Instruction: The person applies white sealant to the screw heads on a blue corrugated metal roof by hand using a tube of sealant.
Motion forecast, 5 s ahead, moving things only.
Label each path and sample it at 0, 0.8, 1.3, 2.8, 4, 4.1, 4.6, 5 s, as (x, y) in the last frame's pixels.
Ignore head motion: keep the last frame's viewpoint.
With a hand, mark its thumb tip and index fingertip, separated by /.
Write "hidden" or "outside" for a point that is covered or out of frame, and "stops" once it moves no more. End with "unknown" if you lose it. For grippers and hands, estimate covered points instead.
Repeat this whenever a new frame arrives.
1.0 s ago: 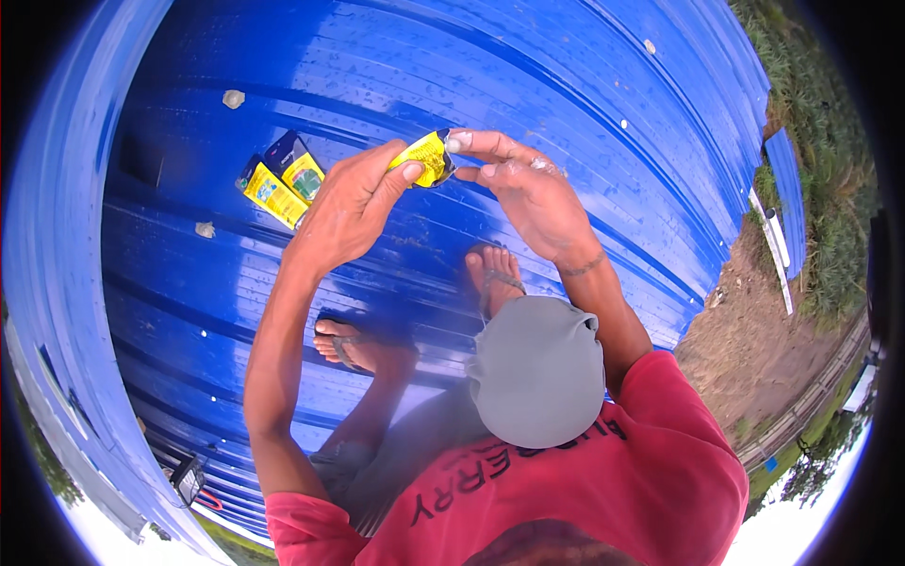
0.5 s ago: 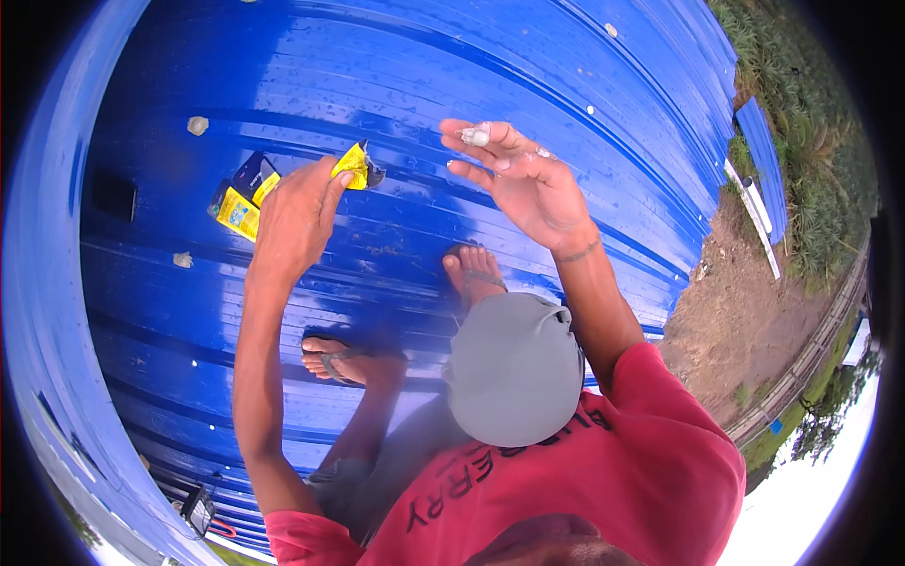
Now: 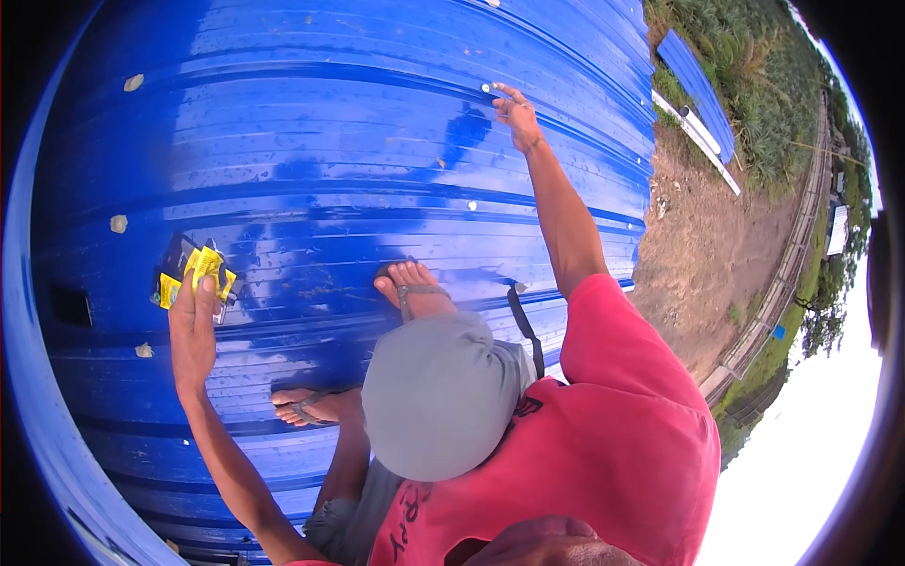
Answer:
right hand: (501, 102)/(496, 85) (483, 119)/(488, 86) (494, 121)/(488, 94) (492, 108)/(481, 80) (482, 112)/(487, 82) (484, 110)/(486, 80) (494, 125)/(490, 91) (486, 129)/(487, 91)

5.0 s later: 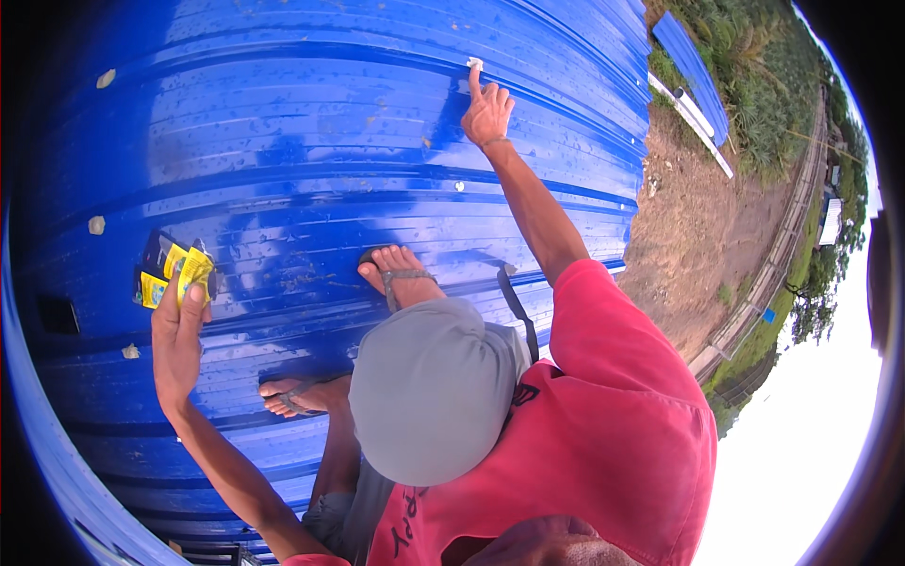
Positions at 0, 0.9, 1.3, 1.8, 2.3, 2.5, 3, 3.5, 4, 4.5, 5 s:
opened crumpled yellow sealant pouch: (195, 273) (191, 275) (191, 274) (190, 282) (192, 282) (190, 279) (173, 252) (185, 225) (208, 163) (172, 182) (158, 376)
pair of yellow and navy sealant pouches: (160, 272) (160, 272) (160, 272) (160, 272) (160, 272) (160, 272) (160, 272) (160, 272) (182, 268) (162, 273) (177, 398)
left hand: (196, 284)/(204, 269) (191, 286)/(202, 278) (190, 287)/(201, 279) (190, 290)/(202, 286) (191, 292)/(202, 286) (190, 290)/(201, 285) (180, 261)/(186, 240) (175, 223)/(177, 198) (205, 252)/(152, 283) (157, 255)/(163, 240) (160, 393)/(151, 380)
right hand: (475, 107)/(478, 67) (475, 100)/(470, 66) (486, 77)/(471, 58) (493, 79)/(478, 56) (481, 85)/(473, 59) (473, 90)/(467, 61) (410, 138)/(423, 88) (223, 235)/(234, 149) (226, 189)/(242, 115) (190, 195)/(198, 122) (102, 310)/(65, 258)

